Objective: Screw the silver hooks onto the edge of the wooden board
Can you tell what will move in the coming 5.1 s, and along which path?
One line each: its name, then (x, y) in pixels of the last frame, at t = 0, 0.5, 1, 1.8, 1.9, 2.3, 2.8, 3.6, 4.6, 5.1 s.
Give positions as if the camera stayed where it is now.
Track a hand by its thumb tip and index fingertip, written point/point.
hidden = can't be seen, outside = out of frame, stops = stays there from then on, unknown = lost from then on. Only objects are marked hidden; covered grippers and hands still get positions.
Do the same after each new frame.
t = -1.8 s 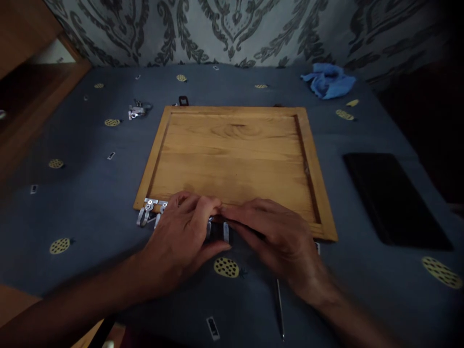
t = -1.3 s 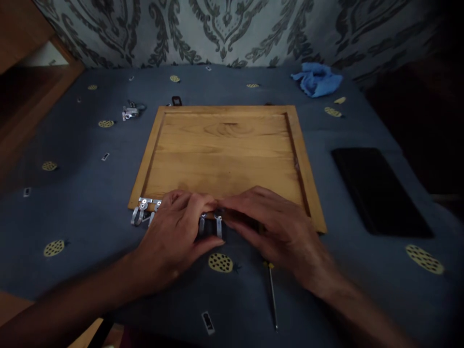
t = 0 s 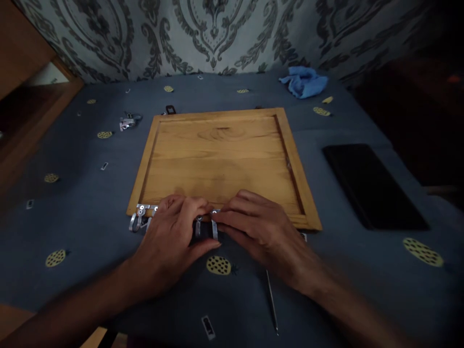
yellow and black screwdriver: (268, 275) (268, 275) (268, 275) (237, 227) (235, 225) hidden hidden hidden hidden hidden
right hand: (216, 224)/(215, 227) (217, 218)/(212, 219) (238, 222)/(249, 209) (263, 181)/(254, 149) (256, 181)/(251, 151) (242, 196)/(233, 169) (222, 200)/(217, 178) (253, 198)/(240, 177) (225, 191)/(242, 191) (216, 198)/(223, 203)

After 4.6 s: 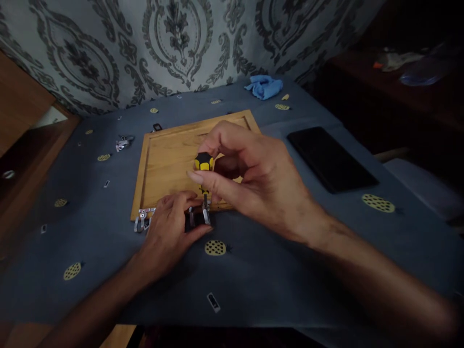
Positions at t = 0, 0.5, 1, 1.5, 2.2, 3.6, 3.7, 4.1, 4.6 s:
yellow and black screwdriver: (204, 169) (197, 176) (218, 174) (214, 182) (203, 187) (180, 197) (181, 194) (192, 194) (199, 188)
right hand: (193, 172)/(202, 169) (185, 175)/(191, 178) (208, 159)/(213, 158) (202, 169)/(208, 164) (192, 182)/(198, 180) (160, 188)/(186, 178) (158, 188)/(188, 177) (175, 197)/(200, 184) (176, 198)/(210, 183)

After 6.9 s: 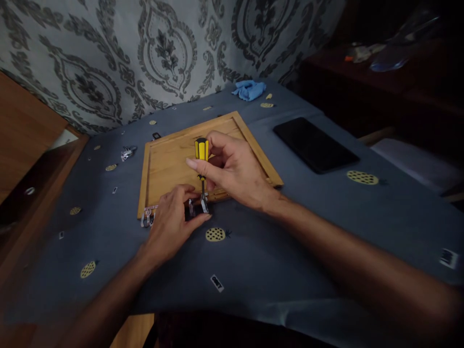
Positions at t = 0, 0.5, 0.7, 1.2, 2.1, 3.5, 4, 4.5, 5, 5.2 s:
yellow and black screwdriver: (202, 162) (201, 163) (193, 167) (194, 167) (205, 165) (195, 171) (213, 157) (205, 164) (202, 167) (197, 172)
right hand: (178, 164)/(209, 163) (179, 168)/(205, 167) (183, 170)/(200, 174) (180, 177)/(202, 176) (186, 167)/(219, 167) (184, 178)/(209, 185) (186, 155)/(230, 163) (184, 167)/(215, 172) (185, 173)/(195, 175) (186, 181)/(204, 186)

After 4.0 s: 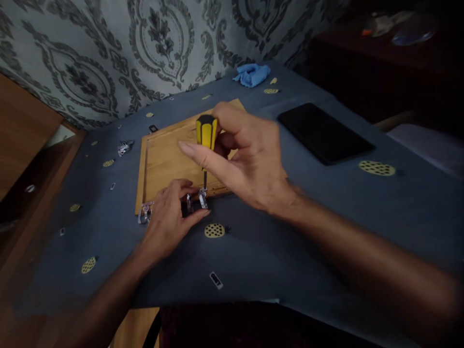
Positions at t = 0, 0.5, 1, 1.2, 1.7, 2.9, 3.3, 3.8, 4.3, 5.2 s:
yellow and black screwdriver: (206, 147) (199, 156) (196, 160) (190, 165) (202, 152) (191, 161) (187, 169) (192, 159) (193, 161) (201, 150)
right hand: (174, 145)/(226, 153) (175, 160)/(210, 165) (177, 167)/(189, 168) (178, 175)/(198, 181) (172, 157)/(216, 166) (176, 167)/(197, 175) (171, 179)/(201, 176) (185, 155)/(194, 157) (187, 162)/(193, 161) (186, 152)/(210, 163)

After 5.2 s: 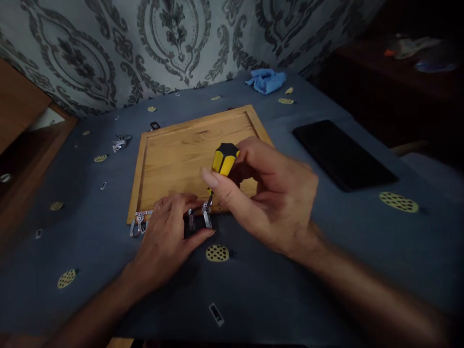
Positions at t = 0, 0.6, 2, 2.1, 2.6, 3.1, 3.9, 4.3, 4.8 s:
yellow and black screwdriver: (220, 171) (212, 177) (217, 170) (214, 171) (207, 178) (197, 192) (217, 172) (210, 175) (201, 186)
right hand: (201, 173)/(230, 189) (192, 181)/(222, 194) (196, 174)/(230, 193) (195, 176)/(227, 194) (188, 186)/(220, 199) (180, 202)/(213, 205) (192, 179)/(230, 191) (190, 183)/(223, 193) (188, 194)/(223, 204)

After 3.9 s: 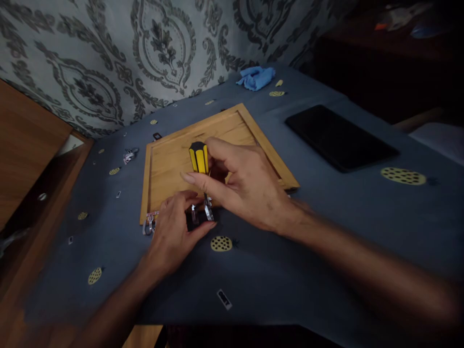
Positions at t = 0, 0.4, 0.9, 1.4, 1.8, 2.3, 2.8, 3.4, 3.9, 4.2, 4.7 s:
yellow and black screwdriver: (201, 166) (198, 170) (191, 180) (192, 181) (187, 184) (199, 170) (201, 166) (196, 171) (188, 178) (182, 181) (211, 143)
right hand: (182, 175)/(214, 181) (183, 179)/(210, 183) (182, 188)/(210, 192) (181, 190)/(213, 195) (177, 194)/(201, 198) (183, 176)/(208, 187) (188, 171)/(212, 181) (187, 178)/(211, 186) (180, 190)/(210, 191) (180, 193)/(205, 196) (192, 145)/(210, 158)

